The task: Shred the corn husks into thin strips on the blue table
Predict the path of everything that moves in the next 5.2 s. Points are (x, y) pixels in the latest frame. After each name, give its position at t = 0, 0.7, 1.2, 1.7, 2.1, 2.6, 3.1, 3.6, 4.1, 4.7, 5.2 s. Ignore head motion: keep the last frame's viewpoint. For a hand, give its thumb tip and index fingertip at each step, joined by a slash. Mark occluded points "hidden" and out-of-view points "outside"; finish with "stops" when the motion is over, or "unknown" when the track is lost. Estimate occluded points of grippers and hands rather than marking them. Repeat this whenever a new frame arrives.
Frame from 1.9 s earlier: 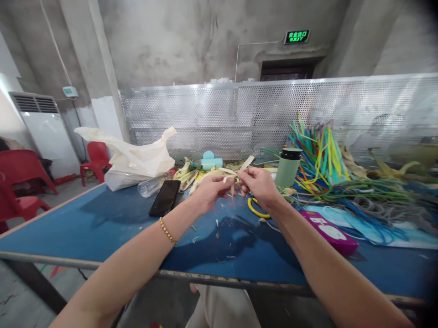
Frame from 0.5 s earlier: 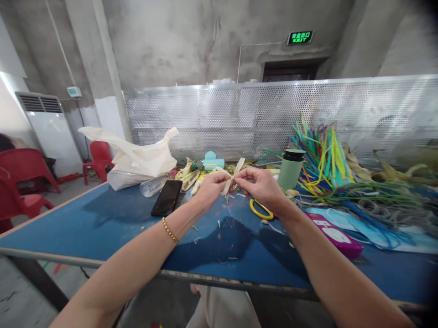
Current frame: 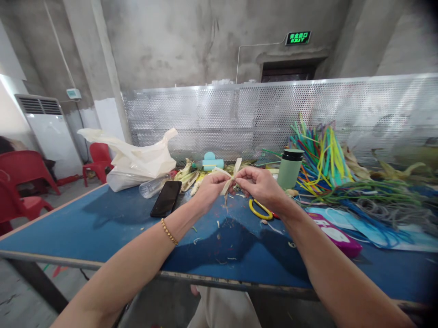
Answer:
right hand: (234, 180)/(236, 183) (233, 178)/(236, 178) (234, 174)/(235, 177) (233, 174)/(236, 179) (236, 170)/(237, 181) (234, 174)/(240, 184) (233, 172)/(237, 185) (232, 184)/(232, 184) (233, 180)/(234, 187) (232, 180)/(235, 187) (239, 175)/(235, 174)

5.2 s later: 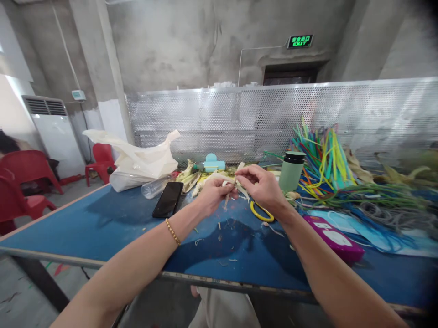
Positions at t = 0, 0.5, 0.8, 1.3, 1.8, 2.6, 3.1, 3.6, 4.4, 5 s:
pale corn husk strips: (234, 181) (236, 186) (239, 187) (239, 187) (237, 188) (229, 183) (230, 182) (229, 177) (230, 188) (223, 182)
left hand: (237, 185)/(234, 187) (234, 193)/(239, 189) (243, 198)/(243, 198) (245, 193)/(242, 198) (240, 193)/(238, 195) (232, 184)/(230, 181) (234, 181)/(230, 180) (232, 181)/(230, 172) (234, 189)/(232, 194) (226, 181)/(224, 181)
right hand: (239, 177)/(236, 175) (242, 174)/(239, 178) (237, 182)/(240, 184) (238, 179)/(240, 179) (238, 179)/(238, 180) (232, 183)/(226, 183) (244, 183)/(228, 182) (230, 179)/(230, 182) (232, 189)/(232, 194) (226, 188)/(224, 188)

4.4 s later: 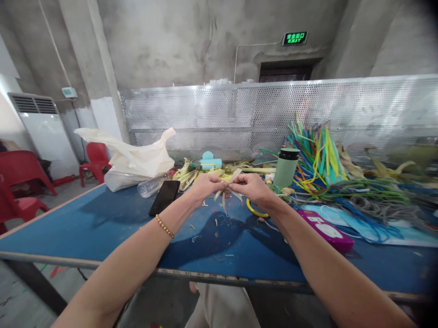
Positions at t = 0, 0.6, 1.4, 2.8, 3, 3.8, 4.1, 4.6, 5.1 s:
pale corn husk strips: (227, 185) (220, 179) (226, 178) (227, 177) (227, 177) (228, 178) (227, 178) (229, 177) (221, 174)
left hand: (231, 186)/(229, 191) (223, 178)/(221, 179) (230, 179)/(227, 180) (229, 178)/(225, 181) (229, 178)/(225, 181) (231, 180)/(228, 182) (229, 180)/(226, 182) (229, 181)/(226, 182) (222, 176)/(218, 175)
right hand: (229, 186)/(229, 192) (223, 185)/(221, 186) (227, 178)/(226, 180) (229, 176)/(231, 180) (229, 179)/(231, 182) (229, 184)/(229, 188) (230, 183)/(232, 189) (237, 179)/(235, 182) (235, 176)/(234, 177)

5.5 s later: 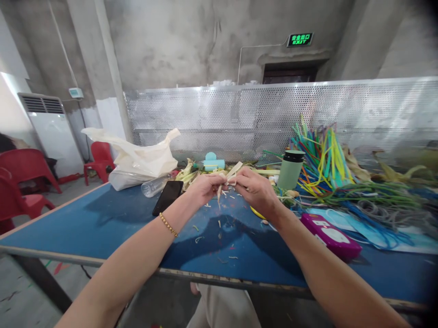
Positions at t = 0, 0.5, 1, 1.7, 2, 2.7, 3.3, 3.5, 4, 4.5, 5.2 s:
left hand: (227, 181)/(226, 180) (228, 181)/(226, 181) (229, 184)/(226, 187) (230, 186)/(227, 191) (229, 188)/(225, 193) (233, 190)/(227, 194) (230, 187)/(225, 189) (229, 186)/(225, 186) (230, 193)/(227, 192) (233, 193)/(226, 193) (234, 194)/(227, 193)
right hand: (233, 182)/(228, 185) (231, 184)/(227, 188) (232, 184)/(234, 189) (234, 181)/(235, 184) (233, 183)/(235, 186) (236, 187)/(236, 189) (241, 172)/(238, 176) (240, 180)/(234, 175) (233, 184)/(237, 191) stops

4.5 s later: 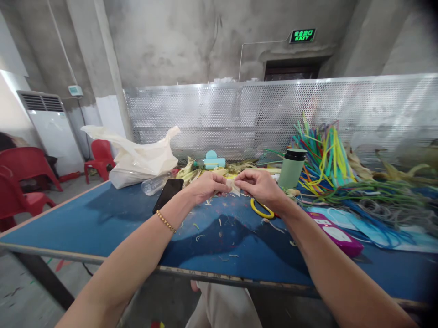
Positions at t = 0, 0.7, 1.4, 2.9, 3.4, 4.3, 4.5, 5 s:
left hand: (233, 191)/(227, 191) (234, 192)/(228, 192) (234, 196)/(226, 196) (236, 193)/(229, 192) (238, 190)/(231, 189) (242, 195)/(239, 188) (241, 192)/(235, 190) (240, 184)/(231, 189)

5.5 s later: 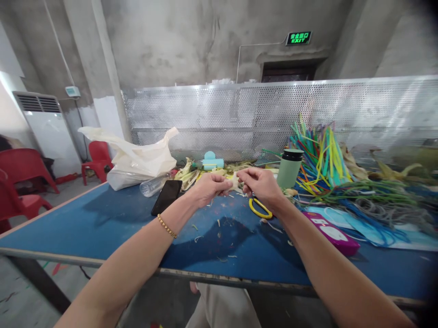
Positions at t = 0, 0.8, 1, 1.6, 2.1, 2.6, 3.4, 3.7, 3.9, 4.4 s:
left hand: (237, 184)/(230, 189) (230, 174)/(225, 178) (229, 173)/(225, 176) (230, 172)/(226, 175) (233, 176)/(230, 178) (240, 182)/(235, 187) (236, 178)/(236, 185) (236, 179)/(232, 181) stops
right hand: (237, 172)/(239, 179) (231, 185)/(233, 191) (232, 186)/(234, 191) (232, 176)/(234, 180) (237, 178)/(238, 181) (235, 177)/(237, 180) (231, 178)/(237, 182) (231, 179)/(235, 182) (231, 179)/(235, 184) (234, 178)/(239, 182)

